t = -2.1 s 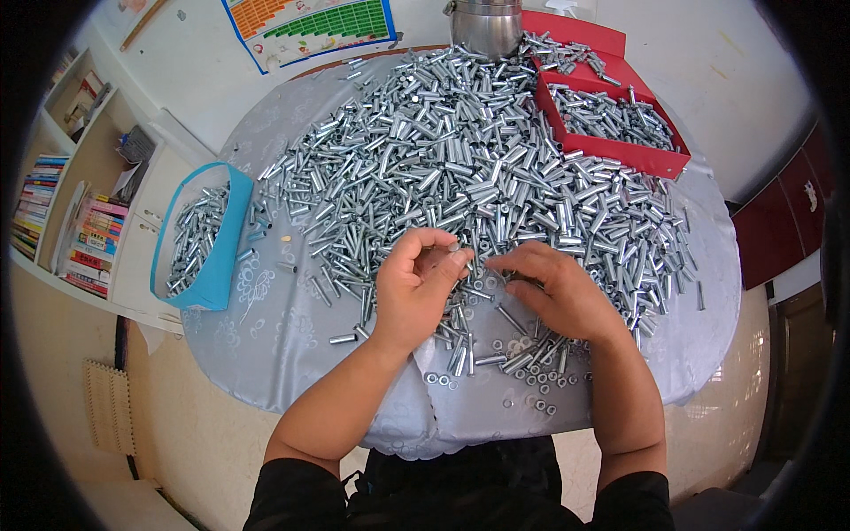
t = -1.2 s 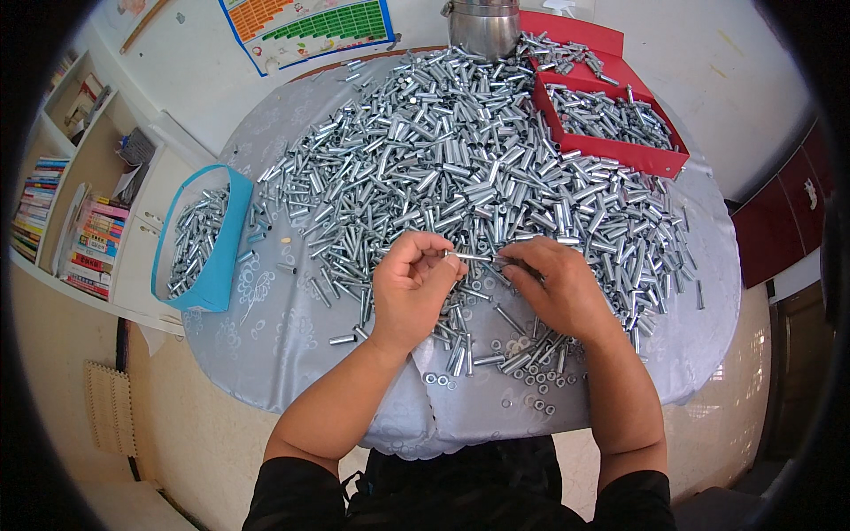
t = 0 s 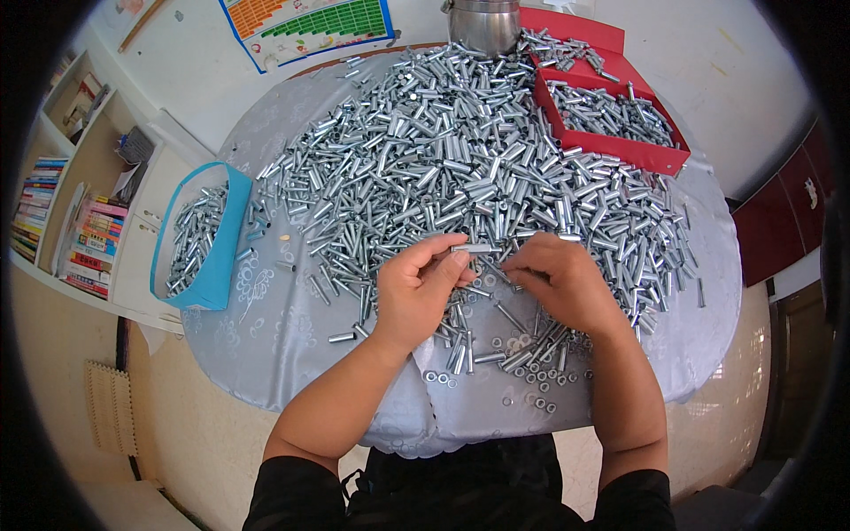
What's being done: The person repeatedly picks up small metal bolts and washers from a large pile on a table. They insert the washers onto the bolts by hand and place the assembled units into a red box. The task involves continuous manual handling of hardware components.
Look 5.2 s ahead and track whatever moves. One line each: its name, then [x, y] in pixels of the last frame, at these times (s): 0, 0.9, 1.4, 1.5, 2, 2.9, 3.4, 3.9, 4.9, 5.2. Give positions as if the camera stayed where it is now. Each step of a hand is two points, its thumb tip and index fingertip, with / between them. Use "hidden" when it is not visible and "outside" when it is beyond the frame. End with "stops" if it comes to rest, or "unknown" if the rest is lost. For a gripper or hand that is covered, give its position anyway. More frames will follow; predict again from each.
silver metal bolt sleeve: [471, 248] [479, 248] [489, 258] [491, 260] [470, 240] [468, 238] [466, 236] [468, 239] [483, 250] [485, 251]
left hand: [462, 257]/[466, 241] [465, 261]/[467, 242] [473, 270]/[478, 254] [474, 271]/[479, 255] [457, 253]/[461, 238] [453, 250]/[457, 235] [452, 247]/[455, 234] [456, 250]/[457, 236] [469, 263]/[472, 249] [470, 265]/[473, 250]
right hand: [515, 278]/[512, 268] [522, 262]/[523, 254] [510, 264]/[510, 252] [511, 267]/[509, 253] [513, 261]/[511, 252] [503, 306]/[492, 301] [509, 302]/[501, 294] [509, 302]/[503, 293] [514, 256]/[515, 249] [514, 256]/[512, 248]

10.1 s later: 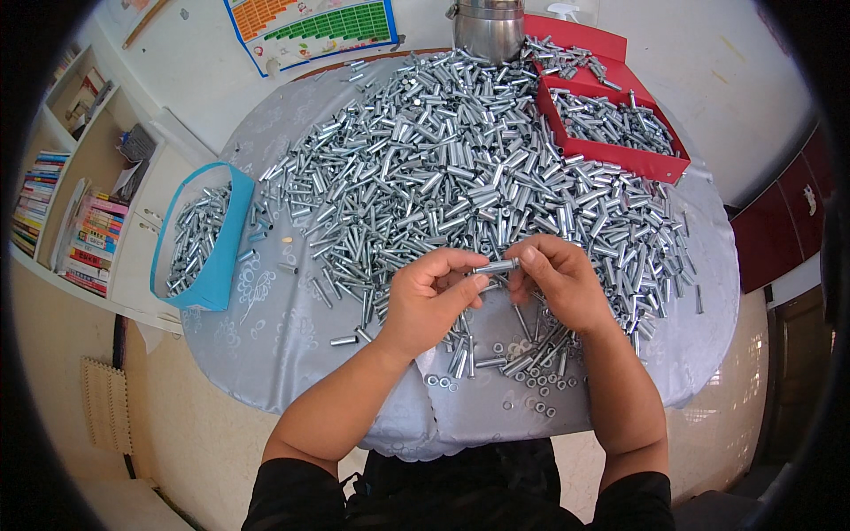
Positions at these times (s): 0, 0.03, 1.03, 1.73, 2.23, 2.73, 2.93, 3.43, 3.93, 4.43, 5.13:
silver metal bolt sleeve: hidden hidden [531, 240] [531, 240] [531, 240] [529, 240] [526, 244] [521, 252] [501, 263] [496, 258] [493, 262]
left hand: [480, 281]/[482, 263] [479, 281]/[482, 263] [435, 246]/[434, 222] [485, 303]/[488, 289] [482, 283]/[482, 271] [465, 263]/[461, 240] [459, 256]/[457, 241] [455, 252]/[457, 241] [458, 255]/[460, 242] [467, 265]/[473, 250] [476, 272]/[482, 249]
right hand: [517, 263]/[510, 261] [516, 262]/[510, 260] [597, 206]/[576, 192] [591, 206]/[579, 219] [576, 223]/[576, 223] [560, 262]/[556, 246] [548, 253]/[548, 242] [530, 257]/[525, 237] [513, 275]/[509, 256] [518, 265]/[514, 251] [514, 274]/[517, 271]

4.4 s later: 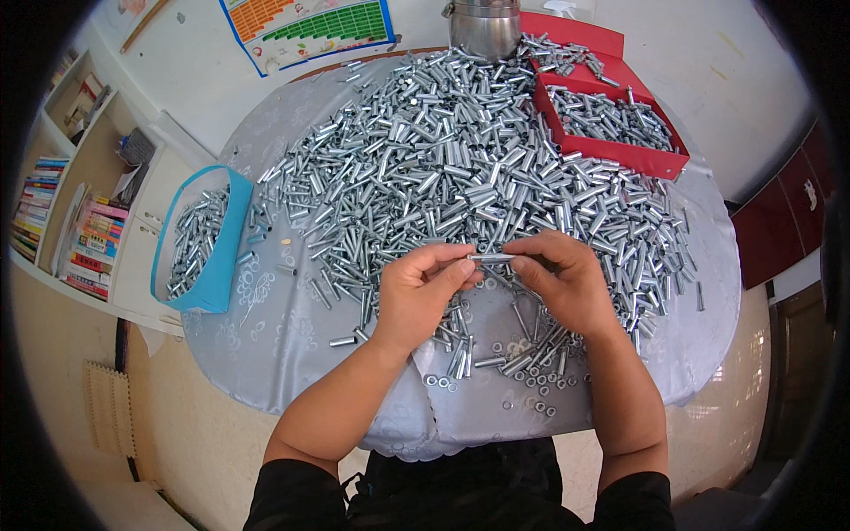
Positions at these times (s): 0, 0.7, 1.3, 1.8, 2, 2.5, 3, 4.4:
silver metal bolt sleeve: [494, 258] [491, 261] [456, 235] [465, 243] [467, 245] [478, 251] [486, 259] [476, 248]
left hand: [465, 264]/[471, 249] [474, 272]/[480, 248] [443, 248]/[451, 235] [448, 251]/[454, 237] [451, 253]/[457, 240] [466, 264]/[470, 245] [470, 271]/[477, 253] [461, 261]/[466, 242]
right hand: [517, 264]/[512, 250] [513, 273]/[516, 270] [508, 276]/[510, 269] [505, 290]/[504, 285] [506, 302]/[506, 294] [516, 268]/[519, 261] [514, 262]/[514, 250] [513, 256]/[509, 249]

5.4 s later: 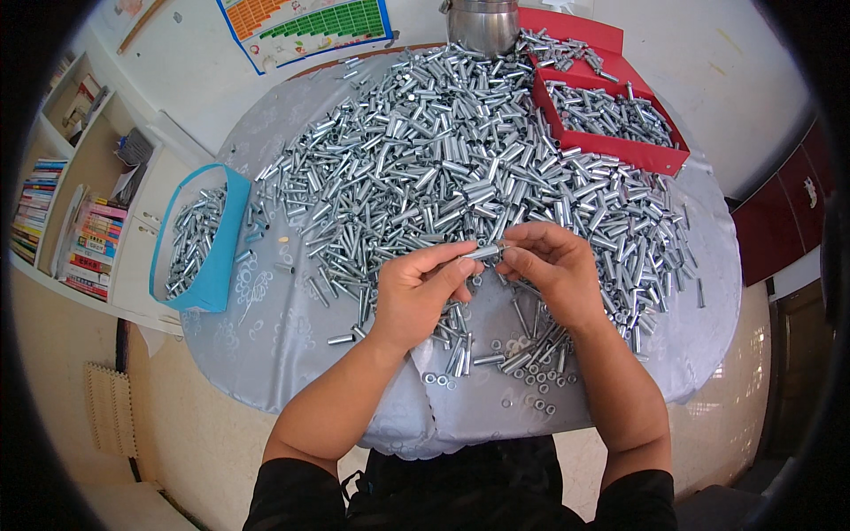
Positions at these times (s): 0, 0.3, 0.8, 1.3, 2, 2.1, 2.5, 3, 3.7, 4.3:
silver metal bolt sleeve: [483, 252] [485, 252] [464, 237] [476, 244] [484, 251] stops
small hex nut: hidden hidden hidden [506, 238] [505, 245] [505, 247] [509, 248] [509, 250] stops
left hand: [466, 265]/[472, 246] [466, 264]/[474, 245] [451, 249]/[456, 231] [458, 257]/[465, 238] [466, 266]/[473, 247] stops
right hand: [511, 252]/[507, 241] [509, 254]/[504, 246] [483, 291]/[497, 281] [514, 246]/[510, 239] [514, 250]/[507, 245] [513, 250]/[507, 249] [530, 232]/[514, 245] [519, 238]/[507, 254] [516, 244]/[506, 247] [508, 258]/[508, 264]

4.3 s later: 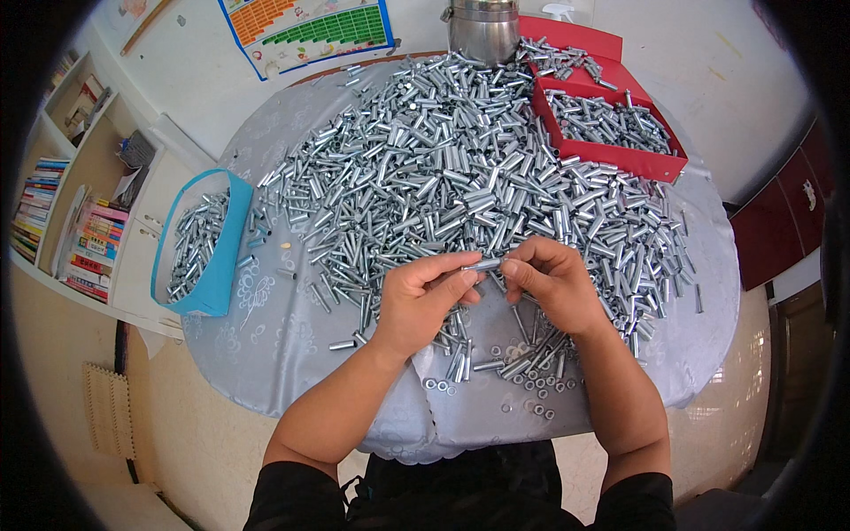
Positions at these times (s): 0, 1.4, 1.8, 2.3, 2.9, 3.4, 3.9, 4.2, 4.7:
silver bolt: hidden hidden hidden hidden [480, 262] [468, 247] [472, 252] [467, 258] hidden
silver metal bolt sleeve: hidden hidden hidden hidden hidden [516, 243] [493, 251] [486, 259] [461, 241]
left hand: [469, 276]/[477, 257] [437, 263]/[434, 251] [461, 295]/[447, 281] [488, 291]/[481, 281] [463, 256]/[463, 239] [446, 247]/[448, 235] [470, 262]/[471, 242] [479, 268]/[483, 247] [449, 249]/[455, 236]
right hand: [508, 266]/[508, 271] [601, 199]/[582, 219] [577, 204]/[565, 227] [570, 210]/[563, 227] [525, 257]/[516, 243] [532, 242]/[529, 229] [516, 257]/[511, 244] [510, 267]/[506, 255] [504, 296]/[503, 287]

